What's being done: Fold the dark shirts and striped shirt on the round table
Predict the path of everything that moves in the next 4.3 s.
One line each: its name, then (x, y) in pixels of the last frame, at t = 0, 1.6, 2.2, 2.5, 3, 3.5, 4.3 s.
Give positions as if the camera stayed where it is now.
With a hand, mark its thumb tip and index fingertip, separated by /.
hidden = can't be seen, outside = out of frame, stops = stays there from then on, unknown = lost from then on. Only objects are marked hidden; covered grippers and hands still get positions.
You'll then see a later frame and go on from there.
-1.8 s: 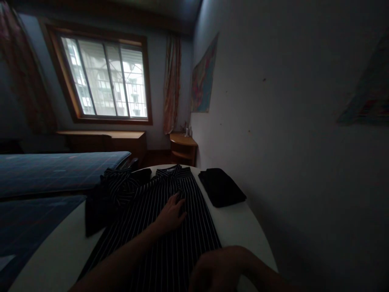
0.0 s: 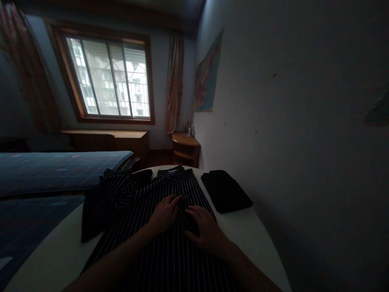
black pinstriped shirt: (170, 229) (168, 231) (170, 229) (175, 229) (173, 229) (172, 224) (172, 218)
left hand: (177, 206)/(181, 197) (183, 221)/(189, 214) (190, 230)/(191, 209) (194, 232)/(194, 211) (168, 223)/(168, 209) (164, 230)/(170, 214) (159, 225)/(161, 209)

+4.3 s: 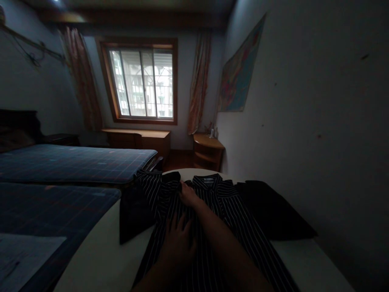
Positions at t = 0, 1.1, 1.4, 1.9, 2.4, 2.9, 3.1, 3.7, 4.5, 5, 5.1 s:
black pinstriped shirt: (204, 232) (205, 229) (206, 230) (208, 236) (204, 237) (205, 239) stops
left hand: (192, 240)/(192, 220) (196, 244)/(195, 221) (193, 237)/(194, 221) (180, 212)/(181, 203) (163, 193)/(159, 181) (175, 218)/(185, 200) (177, 225)/(192, 213) (173, 231)/(182, 209) (156, 224)/(171, 214) (153, 223)/(164, 215) (154, 220)/(163, 217)
right hand: (179, 191)/(181, 181) (189, 186)/(194, 181) (187, 188)/(190, 185) (187, 206)/(191, 196) (187, 206)/(191, 196) (192, 192)/(187, 190) (187, 201)/(185, 190) (192, 203)/(191, 203) (207, 211)/(205, 206) (211, 227)/(213, 224) (211, 225)/(212, 221)

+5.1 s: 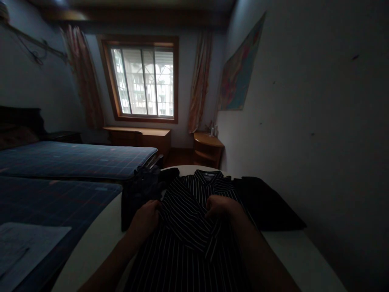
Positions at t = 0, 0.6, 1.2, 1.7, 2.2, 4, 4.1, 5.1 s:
black pinstriped shirt: (201, 230) (203, 228) (205, 227) (202, 228) (202, 231) (215, 226) (216, 226) (218, 222)
left hand: (154, 211)/(162, 208) (159, 214)/(162, 214) (158, 214)/(163, 209) (160, 211)/(164, 205) (159, 211)/(164, 201) (185, 237)/(198, 229) (186, 238)/(199, 231) (196, 267)/(206, 234)
right hand: (207, 217)/(209, 214) (177, 183)/(183, 183) (179, 175)/(176, 174) (185, 191)/(182, 189) (187, 249)/(185, 221) (194, 183)/(194, 174) (195, 184)/(194, 174) (192, 179)/(192, 174)

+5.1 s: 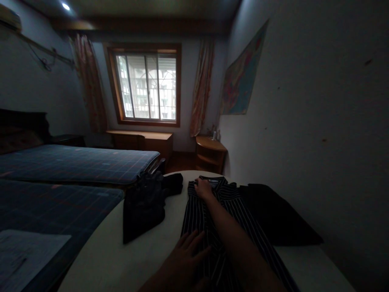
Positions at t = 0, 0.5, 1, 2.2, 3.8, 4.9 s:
black pinstriped shirt: (225, 234) (227, 231) (223, 238) (224, 244) (219, 245) (218, 250)
left hand: (203, 287)/(213, 249) (209, 287)/(213, 248) outside/(210, 260) outside/(229, 269) outside/(184, 276) outside
right hand: (195, 185)/(195, 180) (194, 182)/(193, 181) (202, 193)/(206, 189) (211, 206)/(207, 201) (210, 227)/(200, 221) (236, 275)/(219, 276)

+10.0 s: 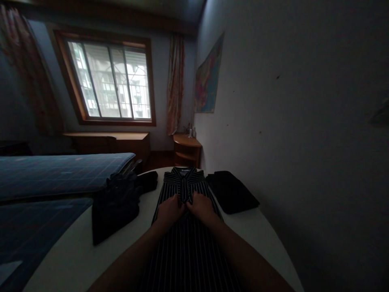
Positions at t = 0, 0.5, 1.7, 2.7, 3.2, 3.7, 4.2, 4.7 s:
left hand: (182, 204)/(178, 203) (183, 205)/(182, 206) (176, 273)/(181, 278) outside outside outside (176, 223)/(176, 205) (179, 206)/(176, 193)
right hand: (188, 202)/(193, 199) (188, 203)/(188, 202) (197, 259)/(189, 256) outside outside outside/(193, 273) (188, 225)/(195, 206) (183, 203)/(190, 192)

